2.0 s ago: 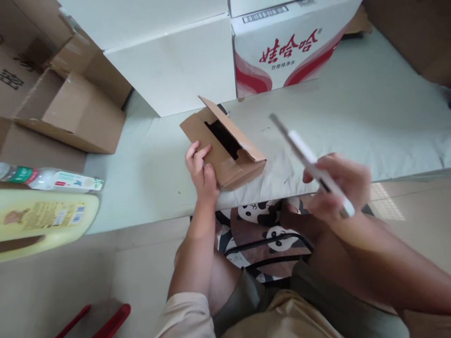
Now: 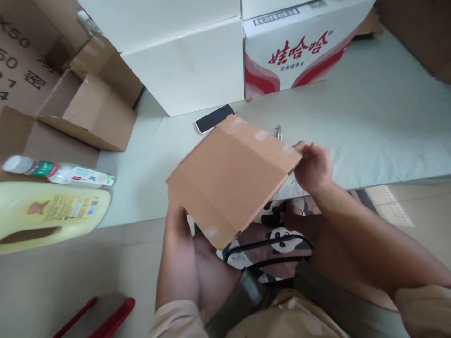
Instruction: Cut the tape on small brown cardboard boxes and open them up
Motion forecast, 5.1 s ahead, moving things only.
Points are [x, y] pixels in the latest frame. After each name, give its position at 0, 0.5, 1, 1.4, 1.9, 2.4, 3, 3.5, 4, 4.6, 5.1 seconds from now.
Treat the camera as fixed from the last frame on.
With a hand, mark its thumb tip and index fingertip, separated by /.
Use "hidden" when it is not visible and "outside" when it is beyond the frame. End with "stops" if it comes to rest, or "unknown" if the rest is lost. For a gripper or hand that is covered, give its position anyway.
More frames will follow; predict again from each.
small brown cardboard box: [231, 178] [258, 216] [215, 151] [245, 155] [387, 122] hidden hidden hidden hidden hidden hidden
small brown cardboard box: [90, 113] [90, 113] [90, 113] [90, 113] [90, 113] [90, 113] [90, 113] [96, 119] [124, 120] [232, 175] [227, 179]
right hand: [304, 141]/[298, 156] [270, 182]/[271, 175] [288, 135]/[276, 146] [275, 150]/[271, 154] [386, 159]/[400, 166] unknown

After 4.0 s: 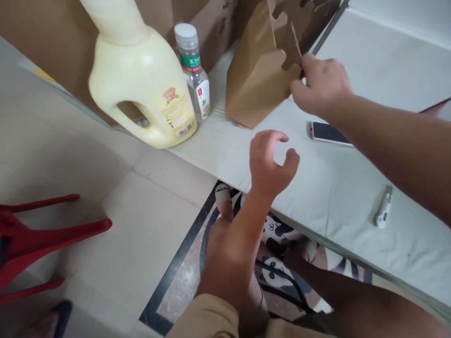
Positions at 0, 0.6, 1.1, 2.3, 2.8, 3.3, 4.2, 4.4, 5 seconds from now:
white utility knife: [384, 207] [384, 207] [384, 207] [384, 207] [384, 207] [384, 207] [386, 199] [385, 199] outside
small brown cardboard box: [264, 68] [357, 200] [331, 196] [323, 194] [317, 147] [365, 177] [348, 175] [347, 175] [353, 174]
left hand: [289, 150]/[287, 146] [366, 154]/[345, 145] [389, 152]/[340, 154] [320, 152]/[332, 149] [301, 137]/[298, 136] unknown
right hand: [295, 89]/[304, 82] outside/[443, 224] [415, 220]/[427, 208] [441, 244]/[423, 207] [415, 224]/[377, 197] outside/[433, 207] [375, 211]/[383, 196] [381, 210]/[385, 198] outside

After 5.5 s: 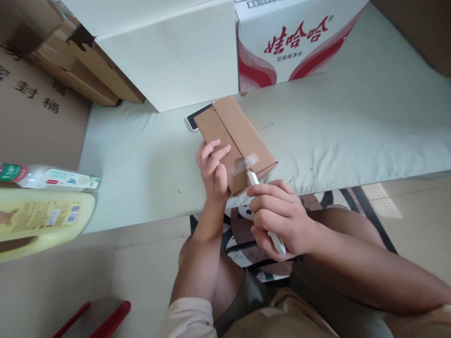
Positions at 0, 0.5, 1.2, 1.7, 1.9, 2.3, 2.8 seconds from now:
white utility knife: [264, 206] [273, 214] [270, 215] [298, 147] [293, 153] [294, 147] [294, 147]
small brown cardboard box: [235, 144] [235, 145] [234, 146] [228, 146] [222, 149] [221, 138] [225, 144]
left hand: [217, 166]/[228, 148] [216, 165]/[228, 148] [216, 165]/[227, 149] [209, 168]/[217, 153] [201, 174]/[203, 159] [183, 172]/[189, 160] [183, 174]/[182, 168]
right hand: [254, 225]/[259, 230] [266, 233]/[278, 243] [262, 233]/[269, 243] [278, 163]/[278, 159] [268, 172]/[270, 158] [252, 167]/[253, 154] [245, 175]/[256, 158]

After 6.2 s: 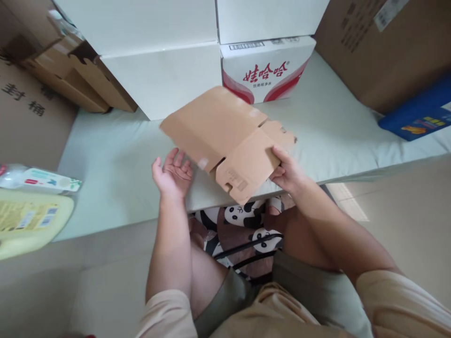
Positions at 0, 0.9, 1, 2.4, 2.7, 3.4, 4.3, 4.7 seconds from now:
small brown cardboard box: [107, 83] [107, 83] [107, 83] hidden [95, 134] [193, 161] [235, 146] [235, 151]
left hand: [157, 153]/[175, 151] [153, 154]/[169, 154] [144, 159]/[161, 158] [108, 184]/[111, 181] [87, 194]/[98, 192] [134, 160]/[141, 148] [176, 144]/[180, 157] [191, 143]/[184, 140]
right hand: [274, 146]/[272, 155] [337, 112]/[340, 111] [315, 121]/[317, 117] unknown

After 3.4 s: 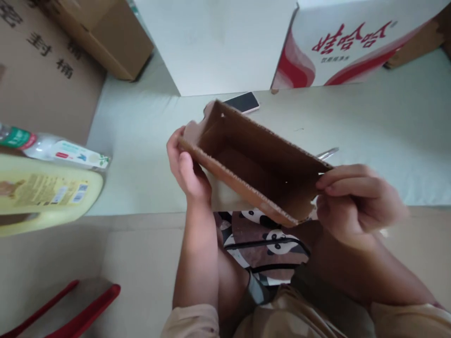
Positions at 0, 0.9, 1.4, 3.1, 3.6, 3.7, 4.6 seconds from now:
white utility knife: [324, 156] [324, 156] [324, 156] [324, 156] [324, 156] [324, 156] [338, 152]
small brown cardboard box: [254, 164] [343, 144] [323, 151] [329, 126] [306, 131] stops
left hand: [175, 152]/[180, 133] [237, 138]/[232, 154] [249, 136]/[232, 128] unknown
right hand: [327, 185]/[320, 199] [335, 160]/[332, 146] [336, 163]/[346, 138] [321, 177]/[312, 148] [321, 160]/[306, 139] [320, 152]/[309, 136] [340, 164]/[335, 158]

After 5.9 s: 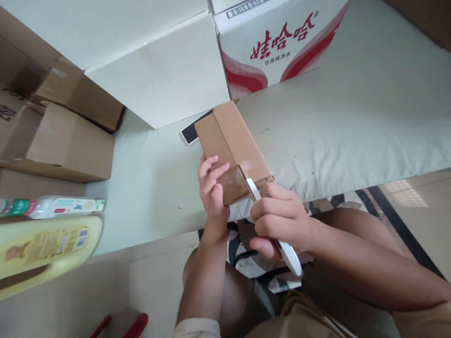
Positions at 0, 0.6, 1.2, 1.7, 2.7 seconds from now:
white utility knife: [271, 221] [264, 221] [267, 213] [273, 228] [285, 158]
small brown cardboard box: [233, 152] [233, 152] [233, 153] [233, 152] [212, 155]
left hand: [214, 184]/[229, 166] [216, 184]/[230, 168] [214, 185]/[230, 168] [214, 185]/[231, 167] [177, 189]/[191, 180]
right hand: [253, 247]/[262, 241] [237, 229]/[260, 236] [241, 214]/[262, 229] [249, 228]/[271, 248] [274, 181]/[272, 167]

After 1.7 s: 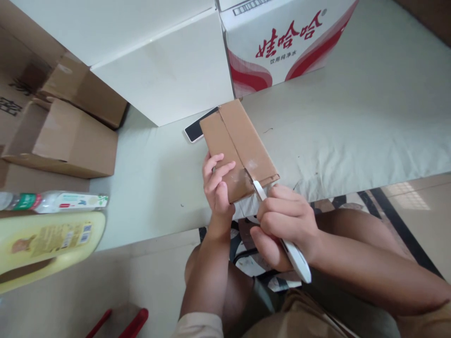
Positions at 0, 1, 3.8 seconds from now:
white utility knife: [278, 225] [288, 157] [289, 150]
small brown cardboard box: [238, 150] [216, 153] [243, 193]
left hand: [218, 182]/[235, 165] [180, 186]/[194, 177] unknown
right hand: [255, 225]/[276, 245] [276, 180]/[275, 166] [289, 140]/[279, 149]

